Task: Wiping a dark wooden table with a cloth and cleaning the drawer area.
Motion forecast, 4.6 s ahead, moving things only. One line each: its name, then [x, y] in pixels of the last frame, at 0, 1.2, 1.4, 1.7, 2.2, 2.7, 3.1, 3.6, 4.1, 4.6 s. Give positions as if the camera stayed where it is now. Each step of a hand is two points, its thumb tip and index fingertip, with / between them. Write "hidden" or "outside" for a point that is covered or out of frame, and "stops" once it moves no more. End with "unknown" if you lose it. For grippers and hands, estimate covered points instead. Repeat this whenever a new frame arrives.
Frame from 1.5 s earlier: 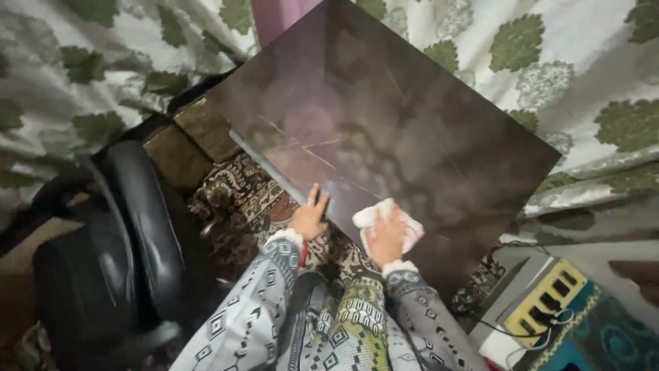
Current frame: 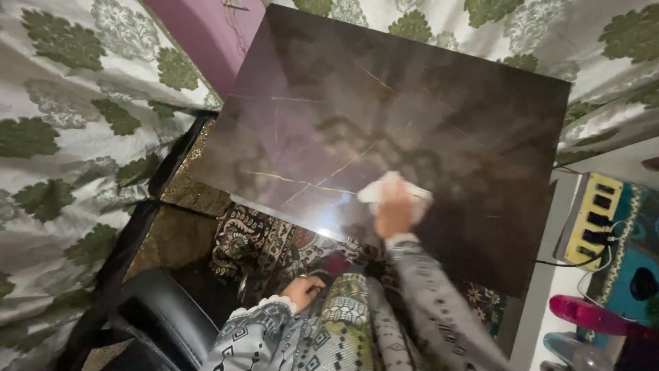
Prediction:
white checked cloth: [395, 196] [367, 213] [409, 194] [431, 184] [527, 126] [359, 125] [437, 70] [557, 127] [522, 225] [537, 266]
left hand: [315, 292]/[323, 286] [346, 241]/[338, 212] [358, 237]/[347, 208] [399, 241]/[370, 197] [412, 233]/[375, 189] [421, 240]/[381, 196] [421, 239]/[380, 195] [416, 225]/[378, 182] stops
right hand: [381, 207]/[389, 184] [363, 215]/[360, 201] [428, 191]/[429, 179] [449, 184]/[456, 166] [540, 128]/[521, 112] [357, 147]/[346, 126] [419, 86]/[415, 71] [554, 131]/[572, 117] [521, 232]/[536, 222] [537, 267]/[545, 257]

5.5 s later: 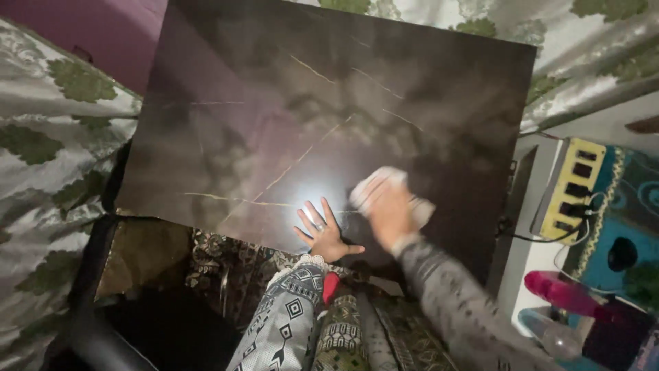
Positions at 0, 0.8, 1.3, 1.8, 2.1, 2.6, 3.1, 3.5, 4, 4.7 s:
white checked cloth: [389, 196] [385, 169] [366, 230] [326, 189] [375, 225] [317, 215] [318, 219] [286, 202] [150, 179] [241, 204]
black leather office chair: [129, 335] [129, 335] [129, 335] outside outside outside outside outside [60, 365] outside
left hand: [365, 250]/[317, 200] [363, 255]/[319, 201] [261, 281]/[225, 255] [164, 321]/[136, 309] [163, 323]/[129, 311] [161, 329]/[131, 316] [157, 330]/[125, 318] [157, 328]/[124, 316] [163, 330]/[132, 319] [165, 331]/[135, 322]
right hand: [377, 210]/[381, 192] [372, 187]/[361, 168] [357, 245]/[343, 226] [318, 199]/[311, 176] [363, 228]/[359, 210] [306, 229]/[297, 209] [308, 234]/[296, 215] [282, 222]/[263, 208] [149, 200]/[122, 186] [239, 219]/[211, 207]

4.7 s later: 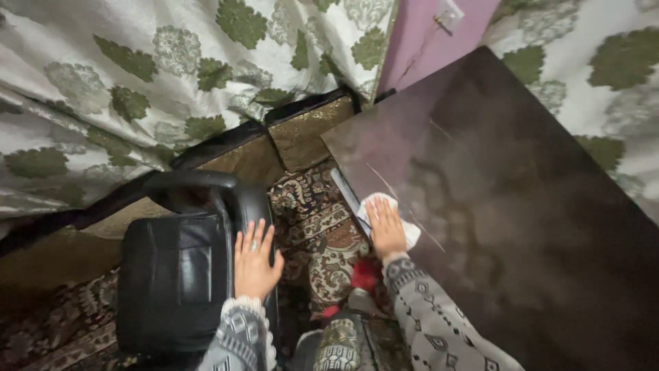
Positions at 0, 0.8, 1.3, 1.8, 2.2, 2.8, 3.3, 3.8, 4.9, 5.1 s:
white checked cloth: [387, 218] [422, 270] [365, 167] [373, 175] [440, 273] [448, 249] [451, 103] [397, 147] [483, 210] [493, 275]
black leather office chair: [198, 270] [198, 279] [222, 216] [212, 217] [201, 254] [204, 238] [217, 171] [216, 145] hidden hidden
left hand: [278, 251]/[272, 225] [281, 247]/[274, 218] [283, 232]/[278, 204] [283, 211]/[276, 187] [286, 204]/[275, 183] [276, 215]/[266, 193] [268, 212]/[258, 192] [307, 183]/[316, 158] [366, 156]/[372, 109] [370, 155]/[374, 105]
right hand: [373, 225]/[369, 199] [414, 273]/[411, 247] [361, 176]/[352, 150] [364, 180]/[360, 158] [433, 279]/[427, 254] [425, 244]/[439, 224] [428, 108]/[434, 88] [383, 150]/[387, 133] [491, 204]/[501, 207] [488, 263]/[516, 271]

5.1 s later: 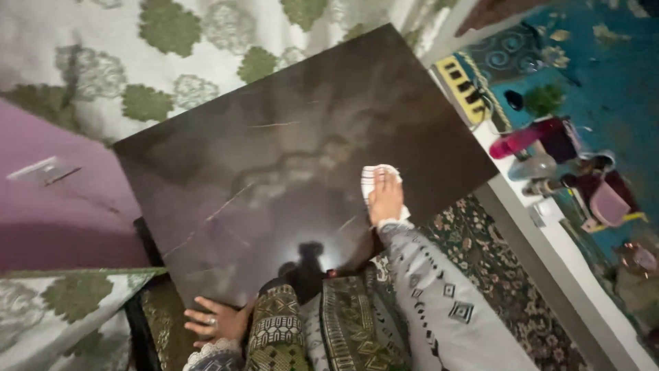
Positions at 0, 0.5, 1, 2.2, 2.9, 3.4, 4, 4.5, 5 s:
white checked cloth: [382, 189] [321, 237] [360, 209] [254, 169] [321, 177] [331, 199] [139, 182] [178, 105] [318, 60]
left hand: [258, 298]/[197, 299] [257, 299]/[194, 298] [252, 304]/[188, 306] [267, 311]/[204, 326] [264, 302]/[205, 316] [186, 293]/[189, 300] [184, 289]/[193, 296] [197, 291]/[195, 300] [194, 323]/[197, 331]
right hand: [371, 191]/[377, 171] [325, 244]/[318, 227] [357, 213]/[361, 193] [253, 177]/[246, 160] [316, 184]/[308, 164] [326, 208]/[323, 190] [135, 198]/[123, 186] [165, 103]/[177, 106] [306, 54]/[314, 56]

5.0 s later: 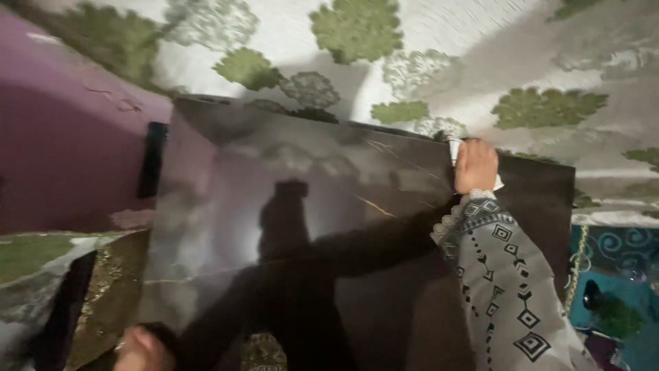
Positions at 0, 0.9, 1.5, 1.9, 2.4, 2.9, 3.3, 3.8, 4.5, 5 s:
white checked cloth: [470, 161] [509, 241] [213, 303] [301, 304] [266, 337] outside [466, 321] [447, 360] outside [512, 359]
left hand: [143, 324]/[142, 328] [154, 328]/[149, 332] [165, 344]/[163, 346] [172, 341]/[165, 344] [191, 359]/[162, 342] outside/[243, 370] outside outside outside/[303, 366] outside/[309, 367]
right hand: [463, 146]/[466, 149] [503, 238]/[521, 231] [208, 325]/[204, 294] [285, 318]/[286, 293] [259, 356]/[253, 333] outside [447, 325]/[456, 305] outside/[443, 353] outside [495, 360]/[507, 345]

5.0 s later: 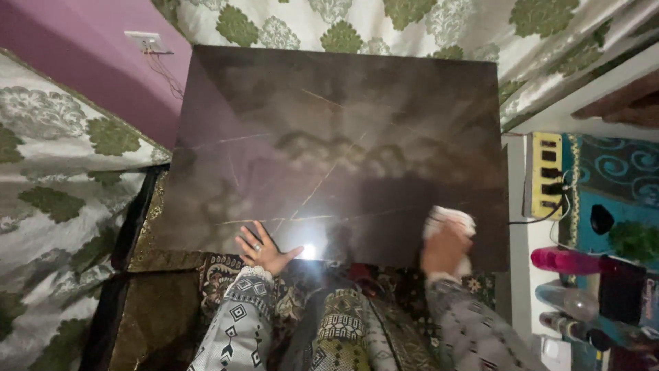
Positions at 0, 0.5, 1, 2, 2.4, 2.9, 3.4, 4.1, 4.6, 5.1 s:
white checked cloth: [450, 232] [364, 225] [372, 234] hidden hidden [370, 335] [197, 355] outside outside outside
dark wooden drawer: hidden hidden hidden hidden [412, 301] [375, 288] stops
white charger with cable: hidden hidden hidden hidden [433, 302] [433, 302] [433, 302] [399, 280] [391, 278] [400, 282]
left hand: [303, 251]/[254, 221] [302, 246]/[253, 218] [303, 246]/[253, 218] [306, 246]/[257, 217] [308, 251]/[259, 221] [356, 315]/[344, 298] [202, 368]/[189, 340] outside/[173, 361] outside/[179, 364] outside/[183, 369]
right hand: [433, 233]/[444, 219] [356, 240]/[359, 216] [366, 240]/[373, 224] [392, 282]/[399, 270] [395, 338]/[394, 328] [379, 353]/[378, 329] [346, 297]/[357, 272] [402, 283]/[403, 270] [399, 276]/[400, 270] [342, 300]/[344, 295]

